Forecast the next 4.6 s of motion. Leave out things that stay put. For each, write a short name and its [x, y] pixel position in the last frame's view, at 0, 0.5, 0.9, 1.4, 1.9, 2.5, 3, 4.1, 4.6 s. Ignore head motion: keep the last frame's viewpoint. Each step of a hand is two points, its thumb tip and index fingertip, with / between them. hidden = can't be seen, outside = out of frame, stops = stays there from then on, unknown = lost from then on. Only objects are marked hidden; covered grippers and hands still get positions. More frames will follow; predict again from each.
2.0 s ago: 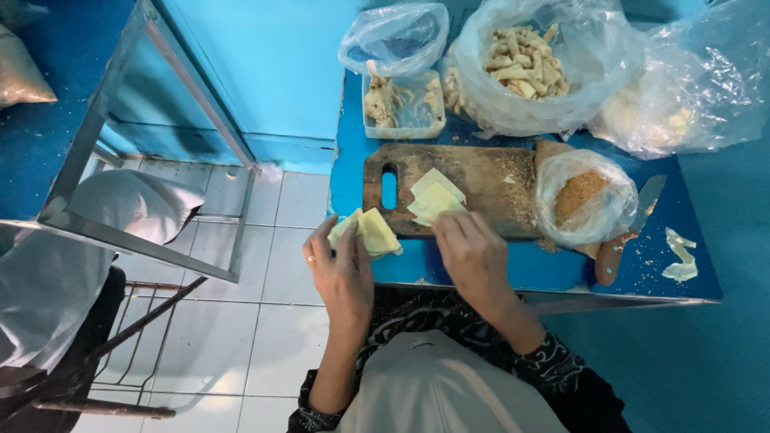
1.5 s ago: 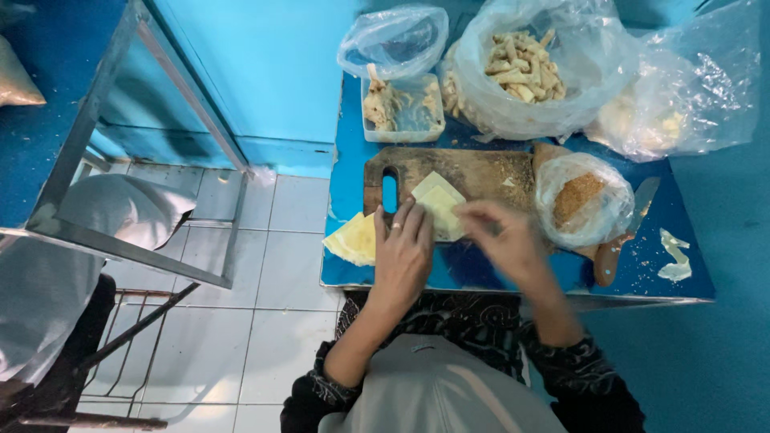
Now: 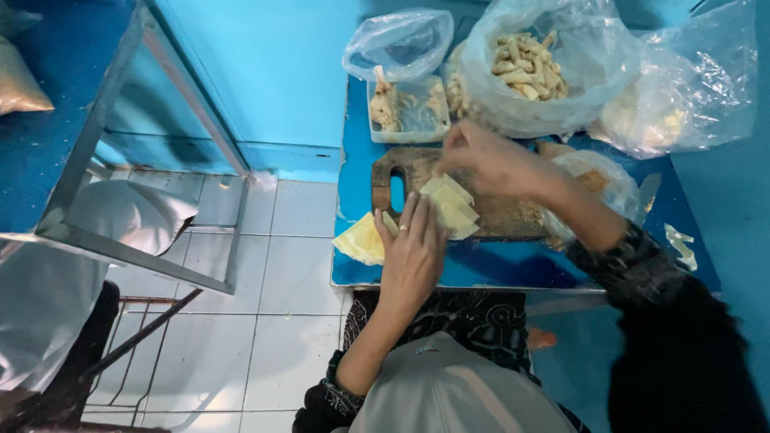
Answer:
left hand: [445, 232]/[428, 203] [446, 231]/[429, 205] [446, 230]/[430, 204] [449, 231]/[438, 208] [434, 231]/[426, 228] [434, 224]/[426, 220] [433, 223]/[430, 220] [448, 222]/[444, 220] [443, 219]/[439, 214]
right hand: [473, 169]/[440, 169] [478, 198]/[444, 177] [491, 221]/[457, 199] [597, 201]/[601, 177] [568, 207]/[578, 195] [463, 215]/[477, 202] [481, 221]/[493, 199] [467, 226]/[470, 211] [463, 222]/[472, 214]

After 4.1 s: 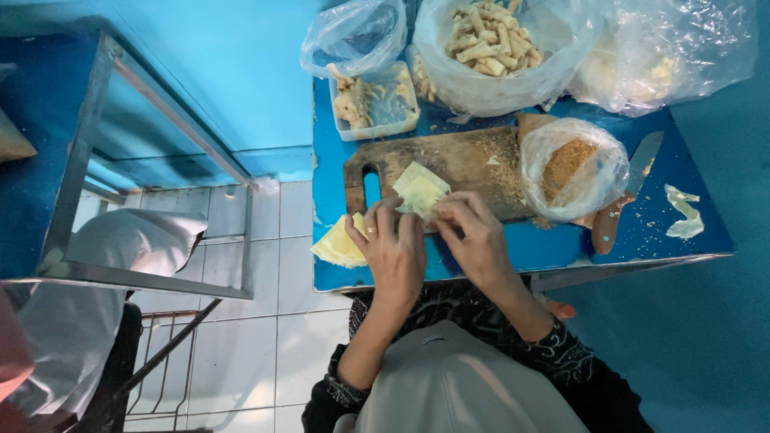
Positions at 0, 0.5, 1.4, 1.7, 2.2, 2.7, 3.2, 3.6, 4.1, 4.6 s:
thin pale yellow pastry wrapper: [425, 207] [423, 207] [424, 208] [422, 203] [420, 198] [422, 194] [419, 183] [427, 177] [401, 128] hidden
left hand: [416, 220]/[412, 219] [414, 216]/[409, 213] [413, 205]/[410, 203] [418, 203]/[407, 198] [412, 210]/[411, 201] [418, 205]/[415, 195] [412, 205]/[412, 181] [418, 209]/[400, 175] [419, 208]/[395, 189] [410, 201]/[396, 195]
right hand: [437, 222]/[437, 206] [434, 217]/[442, 207] [435, 209]/[438, 201] [431, 211]/[436, 200] [426, 212]/[432, 201] [429, 206]/[435, 196] [430, 195]/[436, 184] [429, 181]/[440, 167] [406, 132]/[400, 126] [584, 49]/[592, 34]

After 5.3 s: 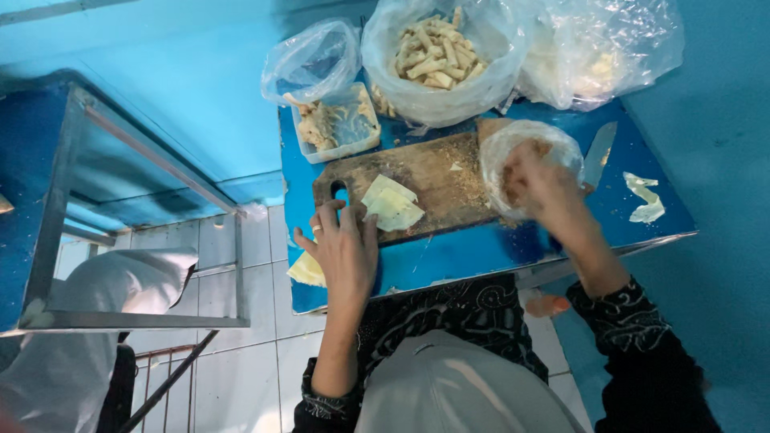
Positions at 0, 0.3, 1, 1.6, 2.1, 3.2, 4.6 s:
thin pale yellow pastry wrapper: [396, 209] [396, 209] [393, 212] [391, 211] [389, 205] [387, 194] [387, 149]
left hand: [371, 220]/[360, 213] [367, 222]/[360, 215] [375, 214]/[373, 202] [380, 219]/[377, 212] [381, 218]/[376, 215] [378, 204]/[376, 192] [367, 200]/[356, 189]
right hand: [513, 181]/[516, 159] [449, 181]/[462, 156] [413, 218]/[423, 209] [402, 214]/[399, 202] [400, 220]/[405, 210] [399, 198]/[404, 191] [401, 153]/[405, 143]

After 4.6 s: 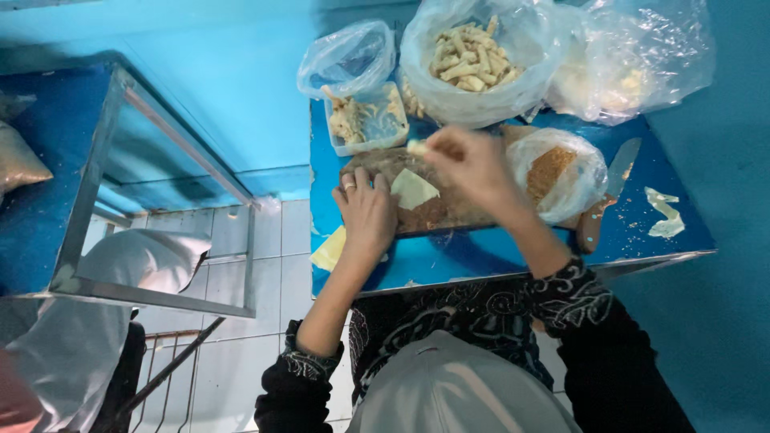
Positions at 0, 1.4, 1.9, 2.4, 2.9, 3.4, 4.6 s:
thin pale yellow pastry wrapper: [414, 189] [414, 189] [421, 200] [423, 201] [423, 202] [427, 196] [424, 194]
left hand: [390, 197]/[381, 186] [400, 206]/[398, 202] [401, 205]/[400, 199] [413, 203]/[417, 190] [412, 213]/[414, 190] [410, 218]/[411, 206] [408, 202]/[414, 181]
right hand: [431, 152]/[435, 143] [502, 170]/[516, 161] [427, 201]/[433, 183] [438, 202]/[444, 193] [431, 208]/[432, 198] [431, 231]/[432, 210] [431, 206]/[436, 196]

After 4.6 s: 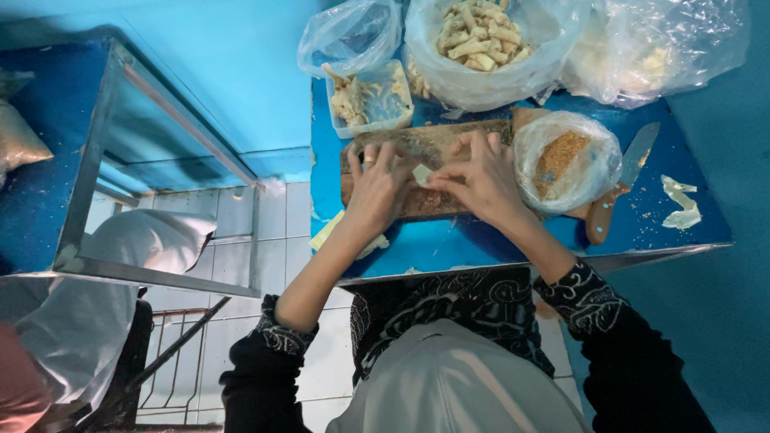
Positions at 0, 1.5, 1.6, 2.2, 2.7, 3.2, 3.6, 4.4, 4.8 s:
thin pale yellow pastry wrapper: [422, 177] [422, 162] [422, 161] hidden hidden hidden hidden hidden hidden
small bunch of yellow pastry wrappers: [336, 230] [336, 230] [336, 230] [338, 236] [410, 194] [394, 188] [404, 187] [338, 198] [346, 199]
thin pale yellow pastry wrapper: hidden hidden hidden hidden hidden hidden hidden [427, 149] [413, 176]
left hand: [409, 185]/[415, 163] [370, 184]/[362, 163] [357, 195]/[344, 180] [358, 229]/[343, 216] [351, 216]/[335, 188] [396, 191]/[404, 191] [400, 198]/[406, 197] [349, 206]/[352, 203] [384, 215]/[385, 220]
right hand: [433, 189]/[439, 180] [425, 142]/[438, 137] [424, 144]/[430, 140] [475, 68]/[502, 15] [443, 188]/[430, 158] [420, 178]/[427, 136] [427, 185]/[422, 184] [430, 166]/[435, 155] [398, 222]/[405, 198]

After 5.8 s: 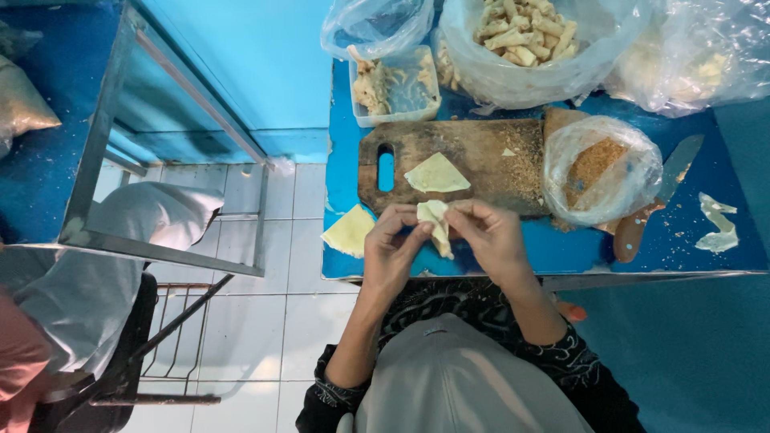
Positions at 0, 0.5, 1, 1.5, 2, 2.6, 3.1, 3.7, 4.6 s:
small bunch of yellow pastry wrappers: [433, 224] [364, 211] [373, 212] [423, 219] [432, 224] [365, 229] [347, 227] stops
thin pale yellow pastry wrapper: hidden [492, 167] [429, 184] [437, 189] [437, 189] [437, 189] [437, 189] hidden hidden
thin pale yellow pastry wrapper: hidden hidden hidden hidden hidden [501, 184] [435, 198] stops
left hand: [429, 226]/[428, 224] [345, 223]/[348, 223] [363, 226]/[366, 225] [416, 234]/[422, 225] [433, 237]/[427, 230] [359, 235]/[348, 226] [393, 226]/[382, 207] [412, 224]/[420, 202] [418, 203]/[410, 194]
right hand: [451, 213]/[445, 210] [503, 167]/[497, 163] [439, 196]/[441, 173] [442, 223]/[434, 217] [445, 231]/[443, 227] [525, 176]/[516, 174] [433, 219]/[435, 212] [440, 163]/[443, 152] [444, 194]/[458, 178]

